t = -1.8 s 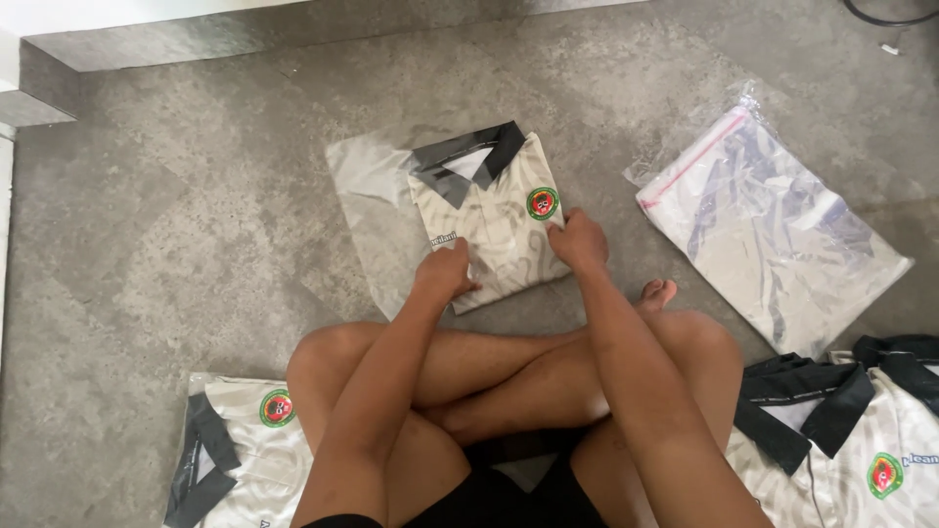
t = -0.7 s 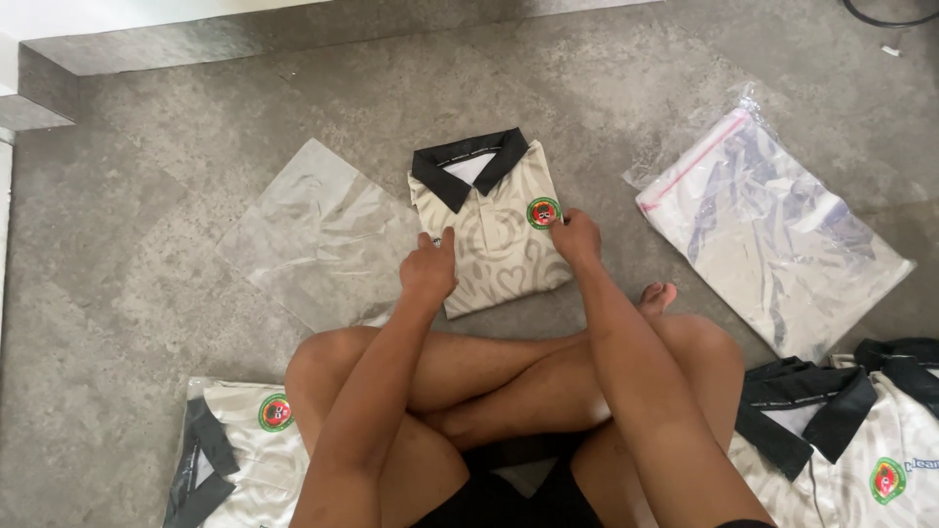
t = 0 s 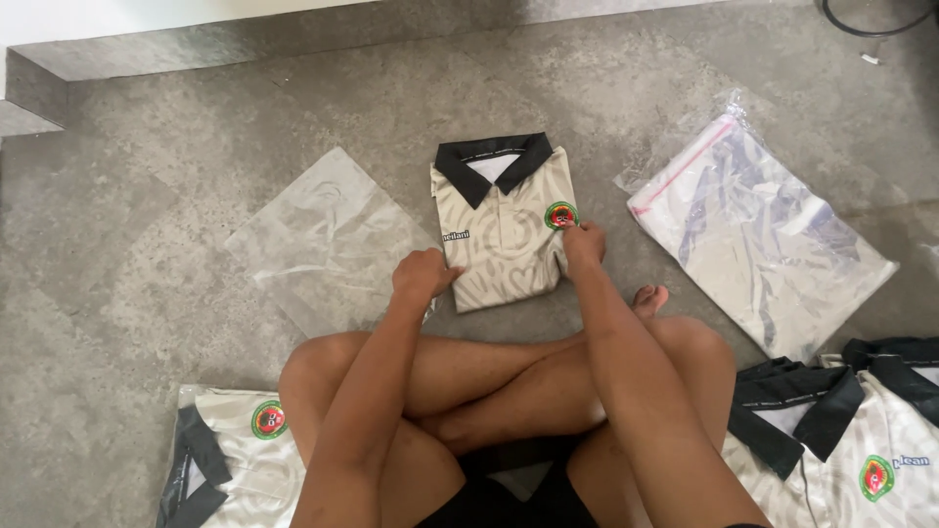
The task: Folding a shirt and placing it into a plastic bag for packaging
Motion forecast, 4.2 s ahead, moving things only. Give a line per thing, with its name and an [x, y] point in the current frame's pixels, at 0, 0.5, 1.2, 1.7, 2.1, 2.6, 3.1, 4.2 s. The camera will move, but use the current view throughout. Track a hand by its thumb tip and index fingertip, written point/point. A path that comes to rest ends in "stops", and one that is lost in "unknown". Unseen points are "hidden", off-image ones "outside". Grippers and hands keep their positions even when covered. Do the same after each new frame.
cream polo shirt with black collar: [503, 224] [498, 216] [490, 216] [490, 219] [498, 218] [499, 217] [500, 212] [491, 201]
left hand: [461, 274]/[435, 275] [430, 252]/[420, 260] [406, 256]/[401, 260] [413, 257]/[392, 255] [420, 250]/[413, 263] [448, 262]/[432, 272] [456, 263]/[429, 270] [424, 257]/[405, 260]
right hand: [568, 222]/[575, 225] [569, 234]/[568, 238] [544, 230]/[563, 227] [556, 218]/[570, 219] [558, 224]/[569, 226] [576, 224]/[578, 232] [594, 236]/[624, 222] [562, 231]/[599, 212]

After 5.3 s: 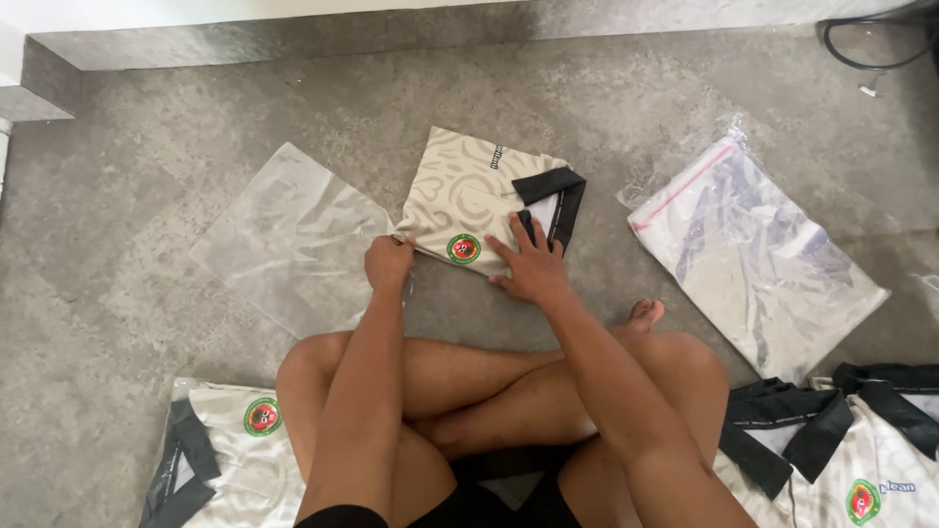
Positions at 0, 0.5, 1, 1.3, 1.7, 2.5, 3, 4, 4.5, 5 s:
cream polo shirt with black collar: [489, 207] [494, 226] [492, 235] [488, 246] stops
left hand: [406, 239]/[405, 257] [417, 228]/[411, 241] [434, 248]/[428, 260] [435, 244]/[417, 255] [432, 256]/[419, 262] [448, 264]/[423, 266] [473, 279]/[429, 268] [473, 288]/[428, 267] [475, 283]/[429, 266] [475, 276]/[431, 266]
right hand: [492, 279]/[488, 241] [474, 281]/[492, 238] [550, 219]/[576, 208] [548, 244]/[565, 248] [542, 248]/[554, 244] [533, 248]/[553, 232] [520, 276]/[558, 212] [490, 287]/[492, 274] [535, 253]/[569, 228] [517, 257]/[547, 241]

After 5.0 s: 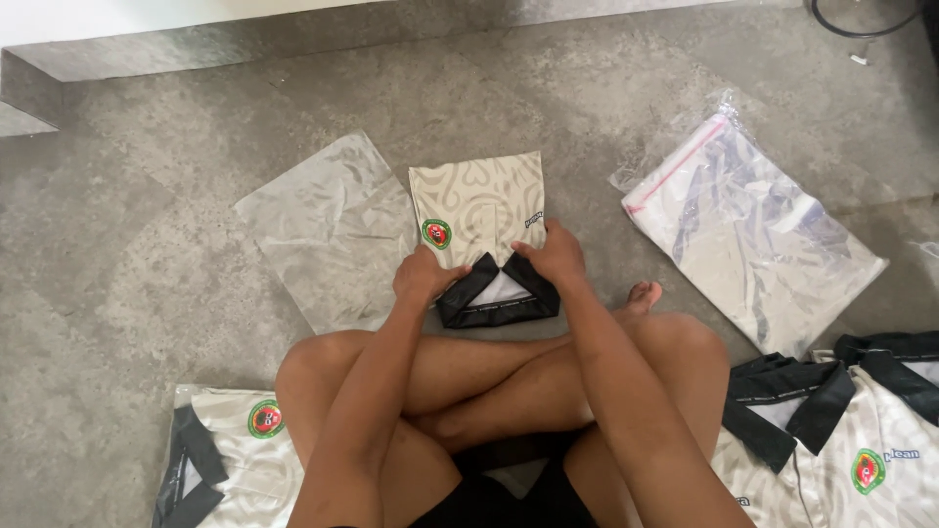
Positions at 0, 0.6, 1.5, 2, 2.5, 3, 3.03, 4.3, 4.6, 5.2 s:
clear plastic bag: [336, 232] [336, 232] [351, 225] [357, 221] [367, 216] [369, 210] [369, 212] [356, 204] [351, 198] [347, 205]
left hand: [471, 268]/[426, 261] [474, 269]/[431, 257] [477, 263]/[445, 247] [477, 254]/[459, 242] [484, 251]/[473, 242] [489, 250]/[482, 240] [490, 252]/[482, 240] [481, 239]/[484, 226] [466, 239]/[462, 215] [451, 227]/[439, 213]
right hand: [512, 247]/[541, 230] [509, 267]/[538, 227] [491, 265]/[517, 224] [496, 243]/[502, 229] [485, 239]/[490, 229] [476, 235]/[493, 231] [476, 236]/[493, 232] [485, 239]/[496, 222] [493, 233]/[496, 214] [504, 242]/[504, 229]

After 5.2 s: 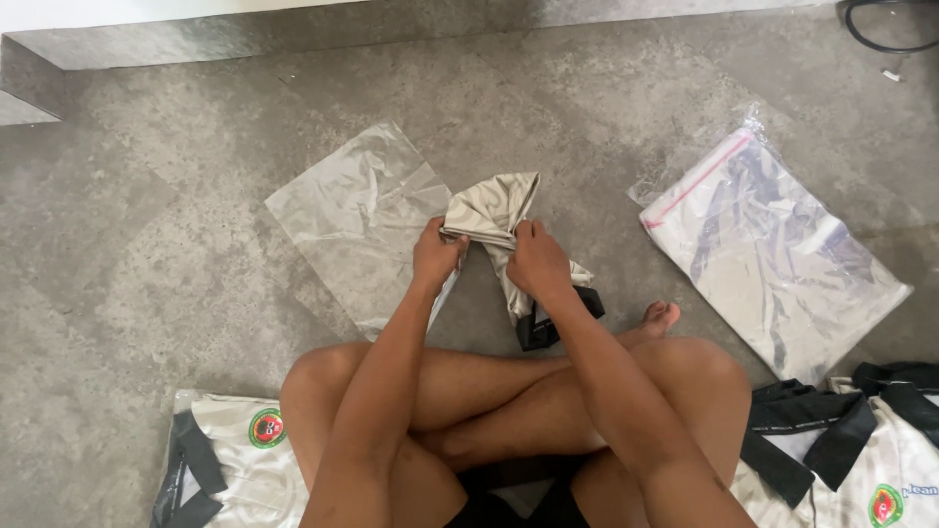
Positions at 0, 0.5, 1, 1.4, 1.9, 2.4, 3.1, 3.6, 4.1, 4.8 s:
cream polo shirt with black collar: [509, 251] [502, 253] [509, 250] [513, 252] [518, 254] [519, 256] [528, 252] [517, 264] [506, 278] [501, 266]
clear plastic bag: [367, 229] [362, 227] [358, 221] [362, 219] [361, 221] [370, 224] [367, 210] [357, 202] [350, 193] [366, 182]
left hand: [464, 237]/[451, 222] [459, 225]/[449, 211] [453, 237]/[433, 208] [446, 236]/[434, 217] [451, 222]/[439, 219] [481, 292]/[458, 265] [449, 240]/[449, 241] [438, 225]/[437, 212] [428, 215]/[432, 200] [448, 213]/[453, 196]
right hand: [518, 256]/[519, 241] [507, 259]/[512, 245] [521, 247]/[517, 224] [530, 249]/[522, 222] [532, 250]/[525, 224] [533, 249]/[526, 224] [540, 248]/[534, 217] [525, 261]/[505, 237] [506, 275]/[479, 261] [498, 272]/[475, 250]

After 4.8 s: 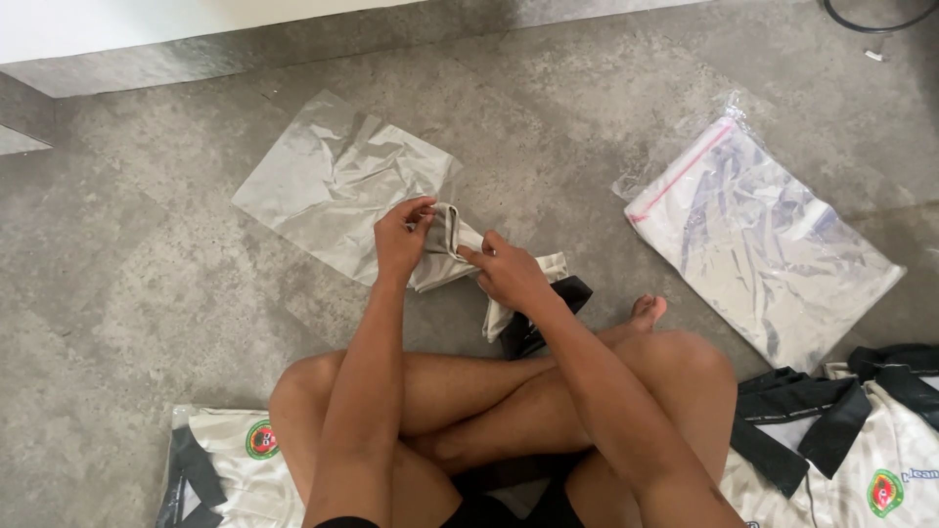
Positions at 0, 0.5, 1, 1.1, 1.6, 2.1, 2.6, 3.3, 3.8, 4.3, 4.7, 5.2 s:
cream polo shirt with black collar: [486, 267] [485, 261] [481, 259] [481, 259] [479, 260] [484, 255] [487, 251] [487, 250] [487, 245] [487, 234] stops
clear plastic bag: [346, 191] [368, 191] [387, 197] [388, 196] [390, 192] [429, 168] [475, 146] [472, 156] [481, 164] stops
left hand: [430, 217]/[434, 200] [452, 226]/[455, 209] [474, 234]/[479, 218] [473, 230]/[480, 216] [469, 230]/[475, 218] [470, 228]/[465, 212] [430, 220]/[407, 216] [459, 228]/[428, 217] [473, 241]/[462, 235] [487, 241]/[462, 234] [474, 236]/[415, 212] [482, 256]/[484, 253]
right hand: [482, 273]/[459, 253] [483, 265]/[459, 243] [485, 260]/[472, 240] [484, 259]/[471, 238] [481, 261]/[469, 245] [494, 248]/[488, 230] [495, 248]/[488, 214] [496, 243]/[491, 209] [495, 242]/[493, 204] [495, 229]/[505, 199] [495, 230]/[504, 198] [503, 228]/[506, 195]

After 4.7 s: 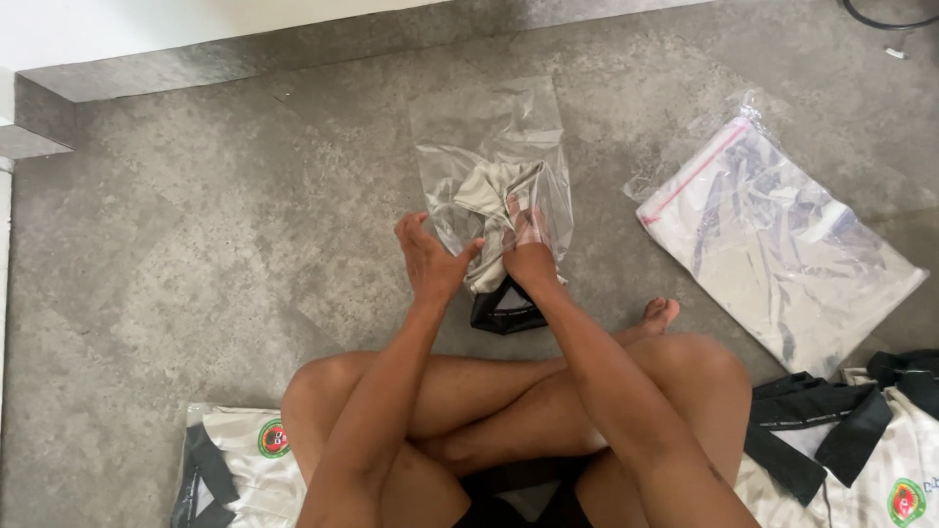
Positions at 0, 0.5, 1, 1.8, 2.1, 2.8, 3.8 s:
cream polo shirt with black collar: [499, 241] [502, 240] [492, 242] [490, 231] [487, 222] [488, 238] [486, 240]
clear plastic bag: [491, 169] [491, 168] [487, 179] [486, 169] [483, 162] [485, 185] [497, 215]
left hand: [483, 239]/[425, 215] [491, 259]/[493, 256] [513, 259]/[511, 234] [507, 254]/[512, 247] [502, 243]/[485, 244] [470, 221]/[451, 227] [429, 216]/[470, 241]
right hand: [504, 232]/[514, 201] [512, 231]/[516, 198] [489, 257]/[493, 209] [496, 220]/[498, 196] [488, 212]/[489, 178] [493, 219]/[490, 192] [500, 219]/[501, 191]

